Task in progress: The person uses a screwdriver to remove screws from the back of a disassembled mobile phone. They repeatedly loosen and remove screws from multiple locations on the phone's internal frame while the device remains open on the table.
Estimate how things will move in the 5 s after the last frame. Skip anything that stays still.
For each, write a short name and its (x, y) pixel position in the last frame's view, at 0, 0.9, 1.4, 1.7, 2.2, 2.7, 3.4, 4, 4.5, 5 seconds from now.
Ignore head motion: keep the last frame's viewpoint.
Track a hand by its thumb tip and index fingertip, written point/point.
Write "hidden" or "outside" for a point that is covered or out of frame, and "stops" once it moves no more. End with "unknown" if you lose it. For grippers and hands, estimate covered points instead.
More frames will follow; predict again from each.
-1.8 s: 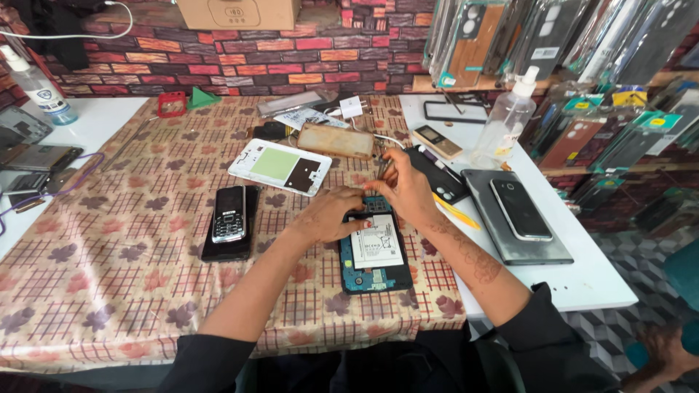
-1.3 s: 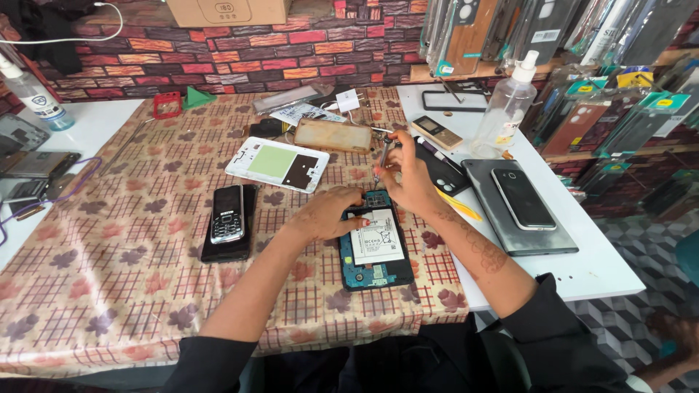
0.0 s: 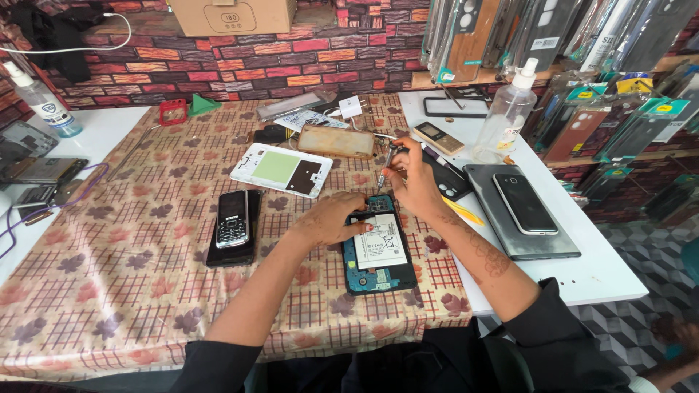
silver precision screwdriver: (386, 166) (382, 180) (383, 178) (393, 166) (385, 167) stops
left hand: (368, 229)/(362, 209) (367, 227)/(364, 207) (368, 228)/(363, 207) (366, 233)/(360, 210) (362, 235)/(340, 211) (356, 239)/(342, 219) stops
right hand: (389, 172)/(398, 142) (380, 184)/(387, 154) (381, 183)/(388, 154) (391, 166)/(409, 143) (382, 171)/(403, 155) stops

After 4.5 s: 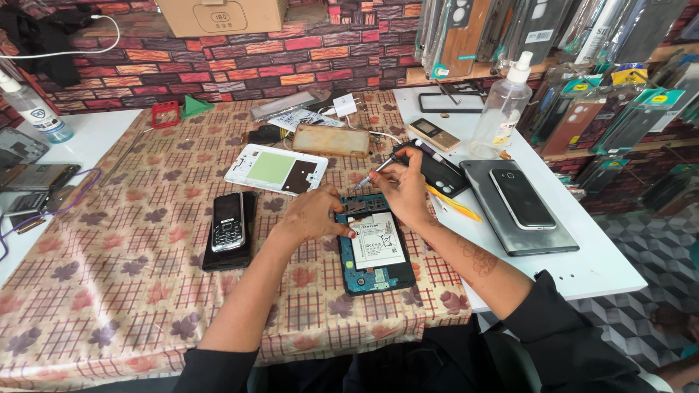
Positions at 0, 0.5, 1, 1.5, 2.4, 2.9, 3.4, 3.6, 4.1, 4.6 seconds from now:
silver precision screwdriver: (378, 169) (378, 169) (365, 178) (348, 185) (362, 161) (353, 164) (346, 175) (347, 175) (350, 172) (358, 169)
right hand: (375, 174)/(396, 155) (373, 174)/(395, 155) (362, 181)/(378, 159) (352, 189)/(357, 166) (358, 164)/(373, 143) (347, 170)/(362, 141) (342, 178)/(350, 148) (346, 176)/(349, 146) (347, 176)/(359, 144) (348, 178)/(369, 144)

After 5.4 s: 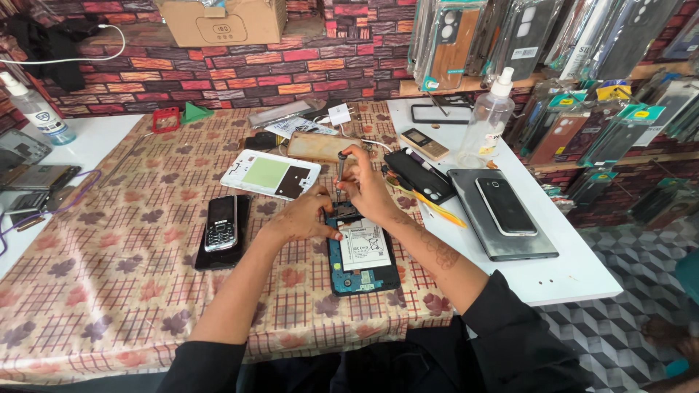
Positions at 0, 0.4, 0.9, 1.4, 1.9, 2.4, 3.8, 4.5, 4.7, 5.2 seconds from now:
silver precision screwdriver: (340, 177) (342, 171) (346, 173) (346, 174) (334, 190) (336, 182) (349, 172) (338, 178) (334, 185) (340, 180)
right hand: (340, 183)/(345, 151) (339, 181)/(348, 148) (341, 180)/(356, 150) (340, 182)/(356, 148) (334, 189)/(332, 162) (332, 190)/(341, 159) (346, 176)/(358, 149) (341, 183)/(342, 157) (339, 187)/(335, 163) (340, 186)/(346, 158)

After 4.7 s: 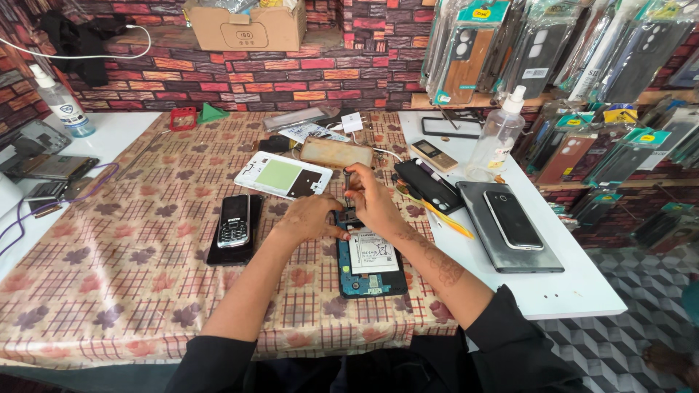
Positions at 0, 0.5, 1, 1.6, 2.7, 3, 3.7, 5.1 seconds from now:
silver precision screwdriver: (347, 189) (353, 184) (354, 184) (353, 182) (368, 176) (379, 172) (359, 180) (352, 184)
left hand: (345, 243)/(340, 212) (345, 243)/(340, 214) (346, 244)/(341, 212) (345, 244)/(342, 212) (346, 245)/(357, 213) (345, 242)/(349, 210) (342, 250)/(341, 213) (339, 251)/(341, 213)
right hand: (352, 192)/(349, 168) (352, 191)/(360, 163) (348, 193)/(363, 163) (353, 189)/(361, 160) (357, 183)/(381, 156) (368, 179)/(393, 156) (354, 186)/(370, 159) (349, 190)/(360, 161)

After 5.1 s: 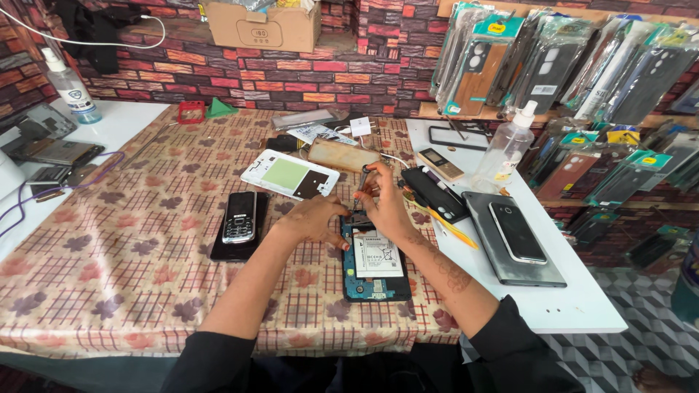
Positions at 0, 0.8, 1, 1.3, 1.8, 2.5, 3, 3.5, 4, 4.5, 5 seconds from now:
silver precision screwdriver: (359, 188) (362, 185) (365, 187) (360, 191) (361, 186) (369, 175) (361, 184) stops
left hand: (343, 255)/(346, 217) (344, 252)/(348, 216) (343, 253)/(346, 218) (346, 246)/(347, 215) (343, 226)/(349, 211) (342, 226)/(348, 214) (343, 228)/(343, 218) stops
right hand: (356, 194)/(369, 166) (359, 189)/(371, 166) (362, 187)/(375, 168) (359, 190)/(370, 172) (367, 188)/(372, 163) (376, 175)/(392, 154) (362, 188)/(373, 165) (360, 191)/(369, 167) (360, 190)/(369, 168) (360, 192)/(369, 167) (354, 192)/(366, 162)

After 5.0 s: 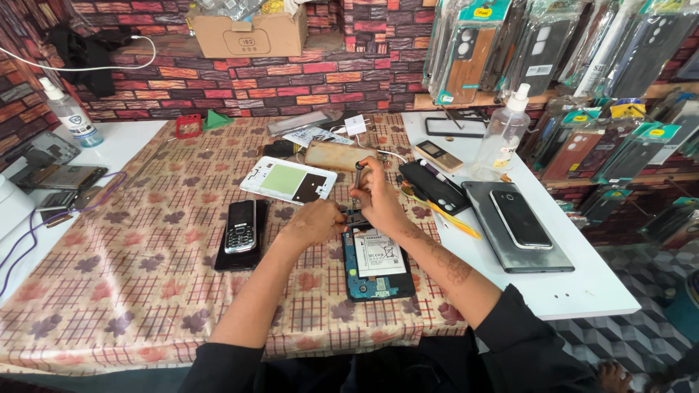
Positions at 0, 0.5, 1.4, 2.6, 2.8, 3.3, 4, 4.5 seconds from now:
silver precision screwdriver: (356, 184) (364, 186) (389, 170) (366, 217) (365, 221) stops
left hand: (346, 231)/(343, 226) (349, 228)/(352, 216) (366, 242)/(361, 211) (338, 231)/(336, 210) stops
right hand: (351, 192)/(361, 160) (361, 189)/(378, 166) (392, 163)/(393, 157) (360, 234)/(354, 221) (359, 235)/(354, 223) (370, 228)/(354, 219) (358, 235)/(353, 221) (356, 233)/(355, 223)

